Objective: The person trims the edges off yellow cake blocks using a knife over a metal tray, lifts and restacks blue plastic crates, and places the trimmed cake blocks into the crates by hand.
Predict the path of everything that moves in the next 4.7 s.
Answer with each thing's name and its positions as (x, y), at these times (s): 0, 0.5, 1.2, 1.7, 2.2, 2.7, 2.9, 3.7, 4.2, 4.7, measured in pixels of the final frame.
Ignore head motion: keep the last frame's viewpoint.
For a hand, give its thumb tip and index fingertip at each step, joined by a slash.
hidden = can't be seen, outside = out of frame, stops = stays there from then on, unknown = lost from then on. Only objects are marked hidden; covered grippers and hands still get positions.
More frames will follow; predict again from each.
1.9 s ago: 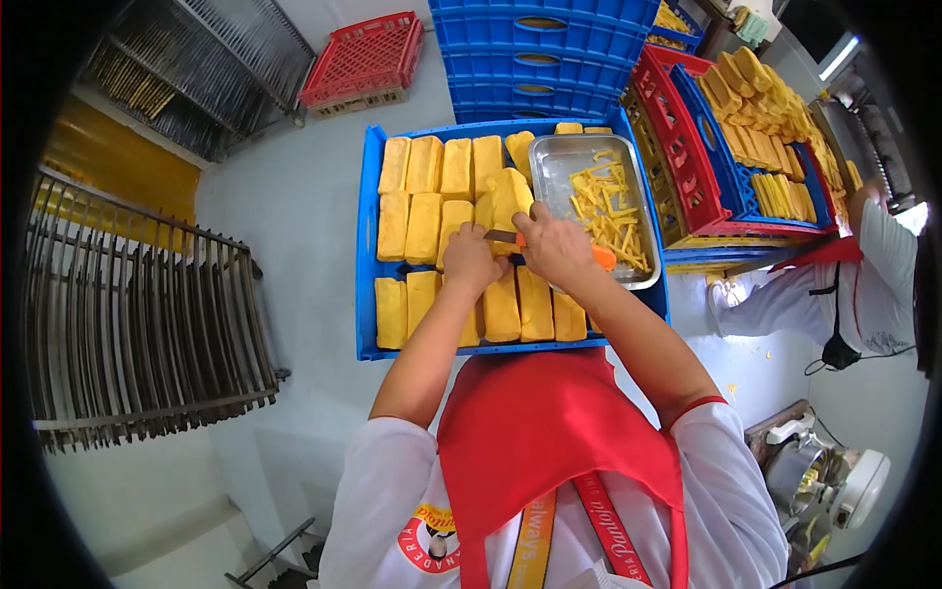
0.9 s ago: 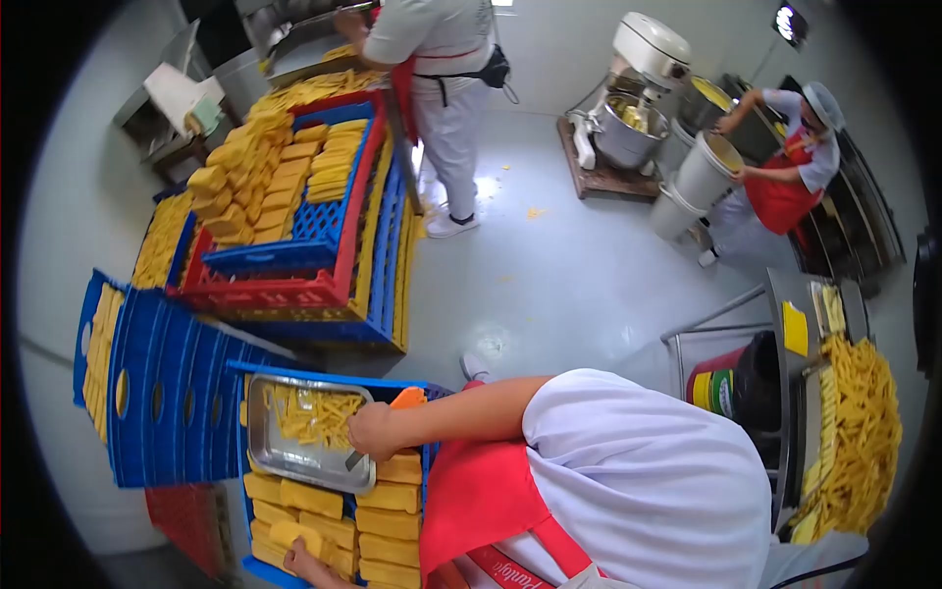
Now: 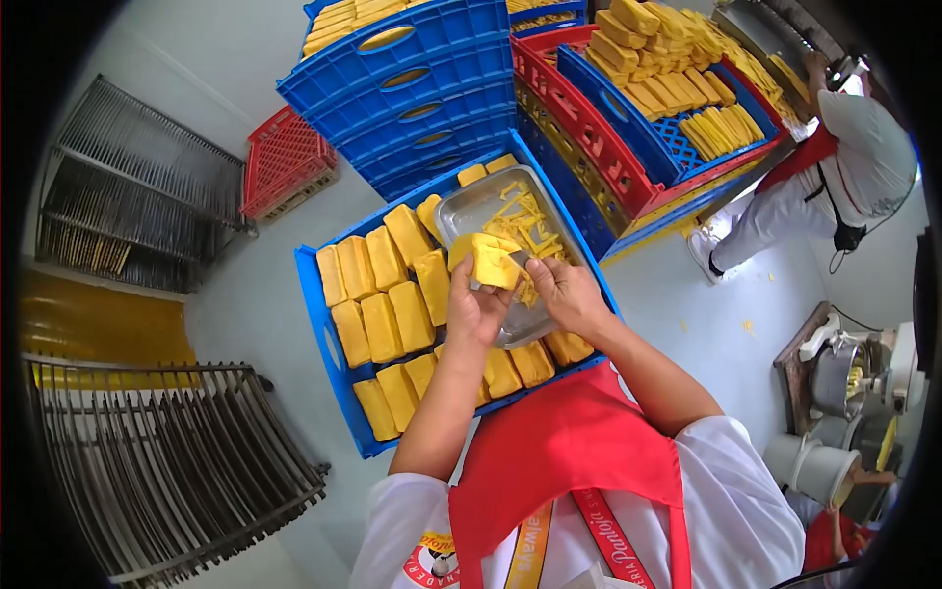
orange-handled knife: (556, 299) (546, 331) (551, 287) (556, 301) (541, 298) (537, 295) (556, 297) (478, 309) (485, 306) (564, 267)
yellow cake block: (487, 262) (486, 260) (495, 279) (506, 281) (510, 295) (499, 277) (518, 276) (444, 283) (402, 314) (402, 314)
yellow cake block: (411, 315) (411, 315) (411, 315) (411, 315) (411, 315) (411, 315) (411, 315) (378, 319) (443, 304) (486, 258)
yellow cake block: (434, 287) (434, 287) (434, 287) (434, 287) (434, 287) (430, 285) (440, 290) (442, 318) stops
left hand: (464, 254)/(484, 246) (483, 274)/(478, 248) (482, 300)/(474, 261) (483, 301)/(489, 262) (479, 327)/(473, 284) (455, 302)/(412, 271) (463, 300)/(421, 271) (390, 320)/(350, 323) (413, 281)/(437, 278) (497, 285)/(459, 246)
right hand: (527, 268)/(541, 284) (527, 263)/(525, 303) (533, 276)/(549, 294) (520, 289)/(545, 308) (502, 313)/(512, 273) (500, 286)/(510, 272) (521, 284)/(529, 274) (434, 309)/(458, 275) (460, 305)/(485, 305) (543, 258)/(555, 274)

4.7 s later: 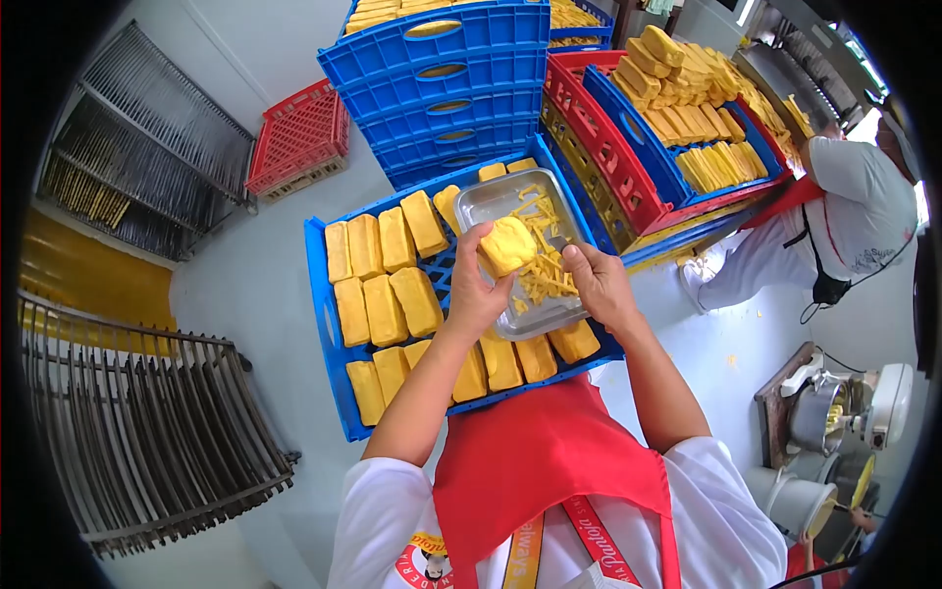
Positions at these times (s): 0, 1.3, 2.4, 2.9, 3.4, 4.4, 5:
orange-handled knife: (583, 261) (506, 301) (529, 301) (531, 320) (538, 323) (573, 301) (522, 336)
metal tray of trimmings: (528, 250) (528, 250) (528, 250) (528, 250) (528, 250) (522, 247) (431, 303)
yellow cake block: (506, 246) (477, 273) (437, 280) stops
left hand: (515, 272)/(487, 227) (395, 321)/(353, 294) (405, 387)/(359, 370) (407, 368)/(357, 348) (405, 358)/(355, 343) (449, 350)/(454, 332) (401, 357)/(400, 343)
right hand: (566, 248)/(573, 268) (459, 301)/(476, 285) (501, 314)/(514, 291) (512, 337)/(523, 315) (523, 341)/(531, 323) (570, 308)/(564, 300) (515, 351)/(510, 332)

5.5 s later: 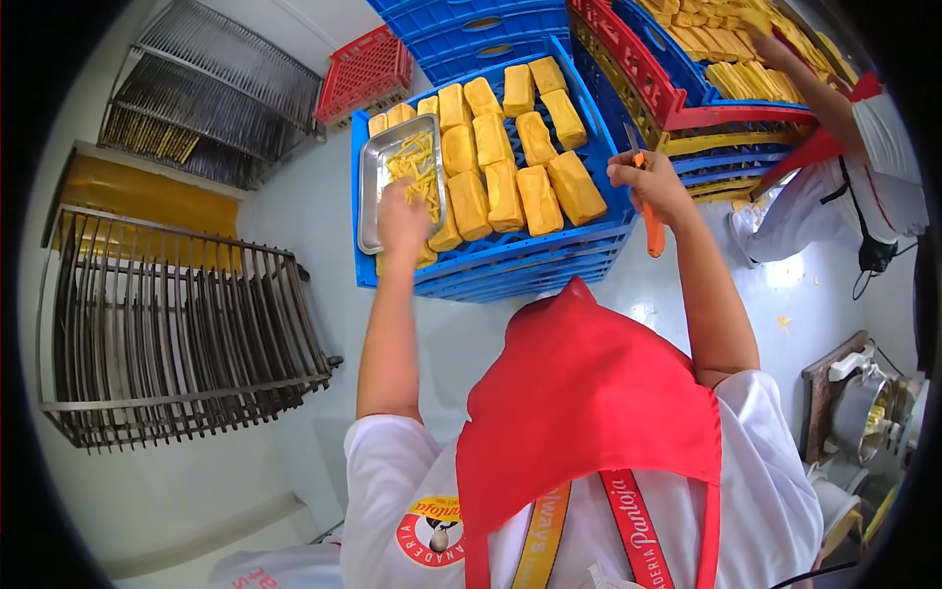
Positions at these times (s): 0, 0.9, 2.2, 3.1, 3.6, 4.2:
orange-handled knife: (643, 184) (527, 208) (415, 182) (419, 180) (505, 137) (563, 218)
yellow cake block: (503, 194) (436, 165) (338, 194) (330, 180) (384, 161) (484, 194)
left hand: (418, 197)/(400, 179) (423, 182)/(445, 154) (357, 205)/(335, 186) (360, 200)/(337, 177) (408, 175)/(412, 160) (494, 220)/(487, 205)
right hand: (610, 168)/(612, 168) (510, 175)/(517, 206) (387, 174)/(415, 189) (387, 182)/(425, 198) (475, 132)/(500, 145) (541, 212)/(564, 206)

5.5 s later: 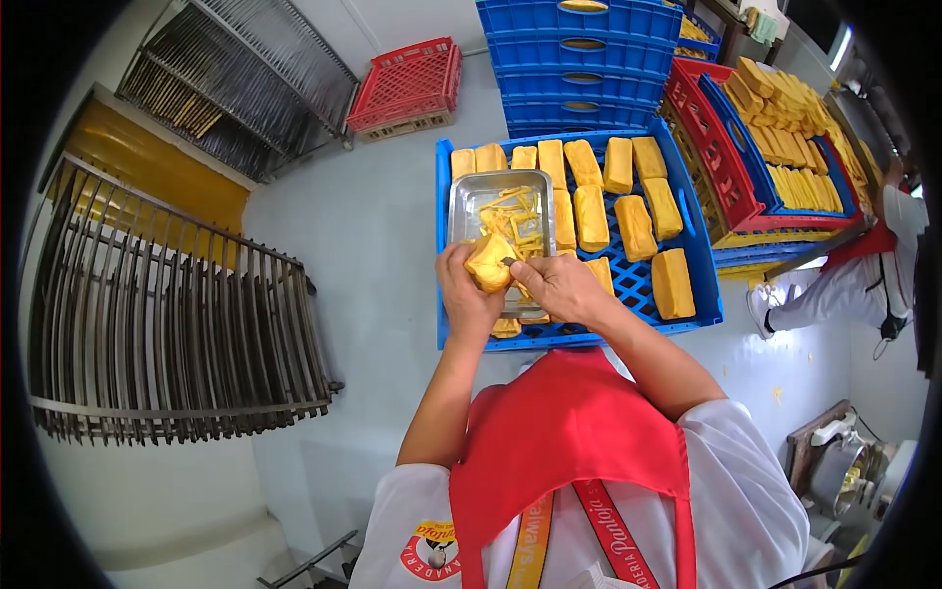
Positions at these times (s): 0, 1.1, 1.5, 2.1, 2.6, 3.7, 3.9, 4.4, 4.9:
orange-handled knife: (542, 275) (537, 266) (542, 271) (550, 262) (608, 251) (606, 261) (569, 270) (554, 303) (555, 271)
yellow cake block: (490, 261) (486, 257) (493, 253) (488, 249) (516, 234) (618, 273) (636, 280) stops
yellow cake block: (673, 283) (673, 283) (673, 283) (673, 283) (673, 283) (530, 238) (504, 249) (504, 252) (488, 250)
left hand: (512, 274)/(475, 246) (455, 239)/(475, 236) (457, 240)/(479, 233) (476, 220)/(462, 240) (510, 227)/(488, 209) (557, 256)/(520, 216) (530, 260)/(488, 232) (518, 255)/(482, 237) (457, 234)/(474, 233)
right hand: (516, 267)/(529, 285) (515, 254)/(533, 270) (507, 252)/(524, 277) (501, 291)/(531, 265) (585, 263)/(603, 251) (587, 227)/(586, 245) (538, 243)/(549, 264) (515, 255)/(526, 294) (534, 254)/(547, 271)

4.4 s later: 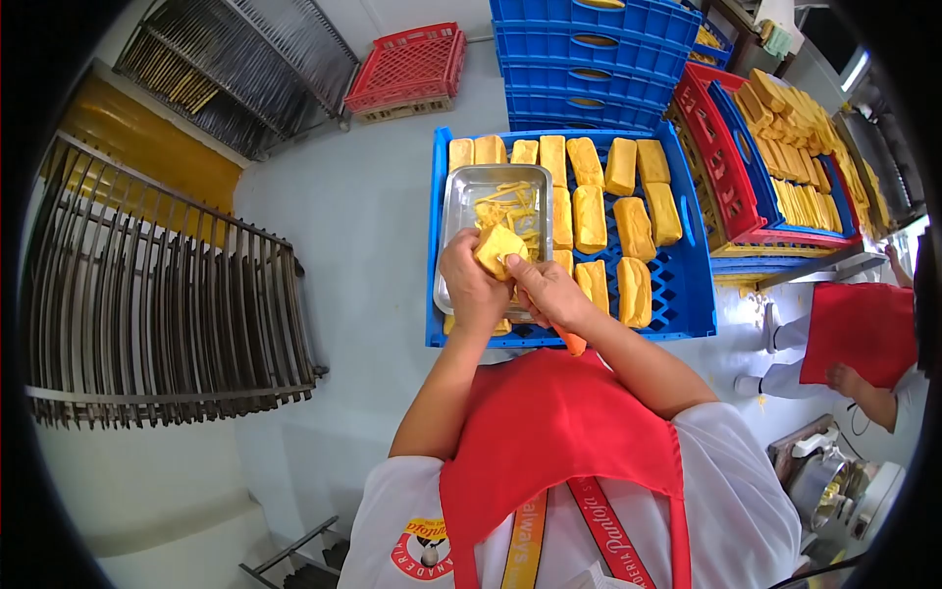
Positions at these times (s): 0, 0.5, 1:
orange-handled knife: (549, 308) (552, 275) (548, 278)
left hand: (514, 256)/(479, 235) (452, 229)/(470, 229) (467, 231)/(479, 231)
right hand: (512, 257)/(520, 296) (532, 257)/(543, 274) (513, 264)/(535, 278)

